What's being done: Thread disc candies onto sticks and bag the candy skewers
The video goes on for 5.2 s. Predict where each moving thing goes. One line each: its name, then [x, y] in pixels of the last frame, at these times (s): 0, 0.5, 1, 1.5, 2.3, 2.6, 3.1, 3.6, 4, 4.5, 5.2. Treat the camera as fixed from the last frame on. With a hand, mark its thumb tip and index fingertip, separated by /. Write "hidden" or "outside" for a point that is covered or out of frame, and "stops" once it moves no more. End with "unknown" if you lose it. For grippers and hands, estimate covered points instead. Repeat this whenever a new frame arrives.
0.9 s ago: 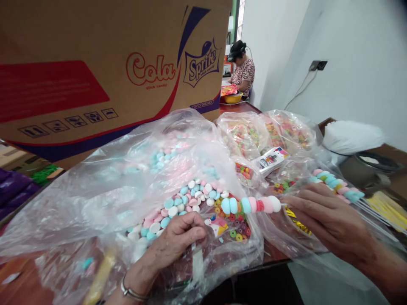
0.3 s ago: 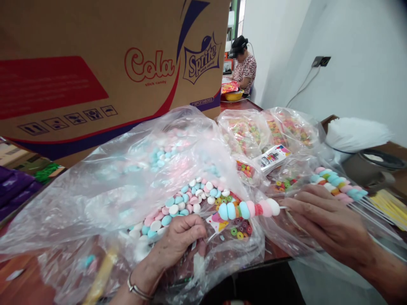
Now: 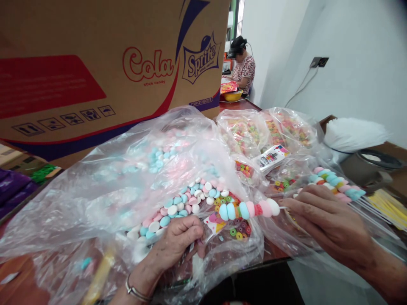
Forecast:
pastel candy skewer: [250, 209] [248, 210] [251, 217] [252, 214] [250, 219] [253, 223] [252, 219] [247, 228] [242, 236] [241, 239] [236, 237]
clear candy wrapper with colorful print: [205, 230] [205, 230] [207, 236] [207, 232] [207, 229] [211, 235] [213, 237] [217, 244] [226, 258] [214, 278] [221, 247]
left hand: [203, 227]/[199, 243] [202, 222]/[201, 245] [206, 232]/[203, 251] [206, 227]/[205, 251] [205, 224]/[205, 250] [209, 232]/[204, 253] [212, 235]/[203, 253] [218, 245]/[211, 254] [244, 260]/[245, 256] [246, 272]/[245, 260] [247, 256]/[242, 226]
right hand: [295, 214]/[281, 207] [292, 216]/[281, 212] [295, 218]/[283, 215] [297, 218]/[284, 211] [292, 219]/[280, 216] stops

